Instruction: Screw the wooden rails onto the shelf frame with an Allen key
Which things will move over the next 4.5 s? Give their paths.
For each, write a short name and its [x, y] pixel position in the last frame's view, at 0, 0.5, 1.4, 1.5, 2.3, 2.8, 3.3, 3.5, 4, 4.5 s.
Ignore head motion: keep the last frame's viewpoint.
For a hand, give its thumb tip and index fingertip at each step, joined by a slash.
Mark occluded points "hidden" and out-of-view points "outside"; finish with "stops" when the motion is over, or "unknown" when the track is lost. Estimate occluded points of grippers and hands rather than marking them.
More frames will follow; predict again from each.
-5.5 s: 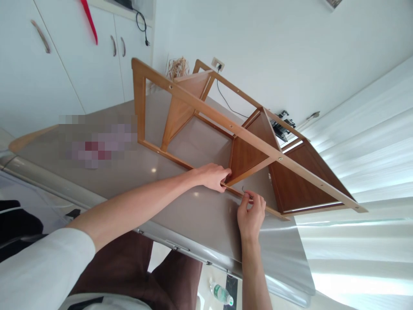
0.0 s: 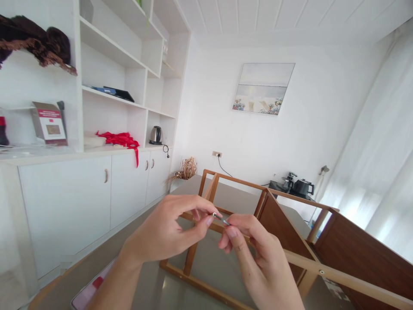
small metal Allen key: [223, 220] [210, 233] [188, 237] [188, 236] [186, 233] [189, 230] stops
small metal screw: [214, 214] [203, 228] [188, 229] [188, 228] [189, 224] stops
left hand: [208, 220]/[217, 218] [199, 229]/[208, 232] [180, 230]/[186, 243] [183, 229]/[191, 235] [186, 224]/[194, 214] [189, 223]/[198, 209] [190, 223]/[200, 211] stops
right hand: [230, 230]/[223, 236] [218, 241]/[210, 251] [194, 243]/[193, 256] [193, 243]/[192, 256] [192, 239]/[192, 257] [194, 238]/[192, 251] [195, 238]/[192, 249] [194, 238]/[192, 249] [195, 238]/[191, 249] [195, 233]/[191, 242]

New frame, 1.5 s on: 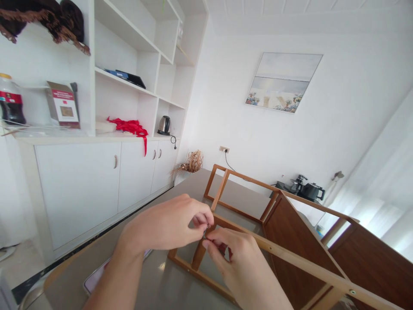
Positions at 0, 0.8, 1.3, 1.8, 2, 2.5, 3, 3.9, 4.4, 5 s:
small metal Allen key: [205, 235] [202, 232] [205, 228] [205, 229] [205, 228] [205, 228] [206, 226] [208, 221] [208, 221] hidden
small metal screw: [207, 227] [206, 221] [209, 219] [209, 220] [209, 219] [208, 221] [208, 222] hidden hidden hidden
left hand: [202, 227]/[210, 235] [203, 222]/[211, 211] [206, 221]/[215, 206] [208, 221]/[216, 208] [209, 221]/[216, 205] [209, 221]/[217, 206] [210, 219]/[217, 208] [208, 213]/[218, 214] [212, 215]/[219, 219] [208, 218]/[216, 212]
right hand: [210, 242]/[210, 256] [209, 238]/[209, 258] [211, 237]/[208, 251] [211, 237]/[208, 248] [211, 237]/[209, 248] [211, 237]/[208, 248] [212, 232]/[208, 241] [215, 227]/[213, 244] [218, 227]/[210, 232] [212, 229]/[202, 231]

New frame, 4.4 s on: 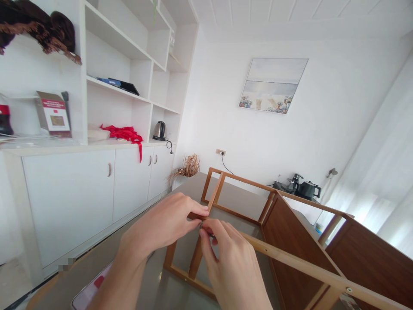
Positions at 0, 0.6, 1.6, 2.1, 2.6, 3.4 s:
left hand: [205, 219]/[213, 224] [202, 223]/[210, 216] [192, 224]/[205, 218] [193, 222]/[202, 218] [191, 222]/[204, 218] [194, 225]/[204, 230]
right hand: [211, 232]/[203, 237] [205, 235]/[195, 237] [193, 229]/[200, 228] [196, 230]/[197, 241] [191, 232]/[193, 249] [193, 234]/[195, 248]

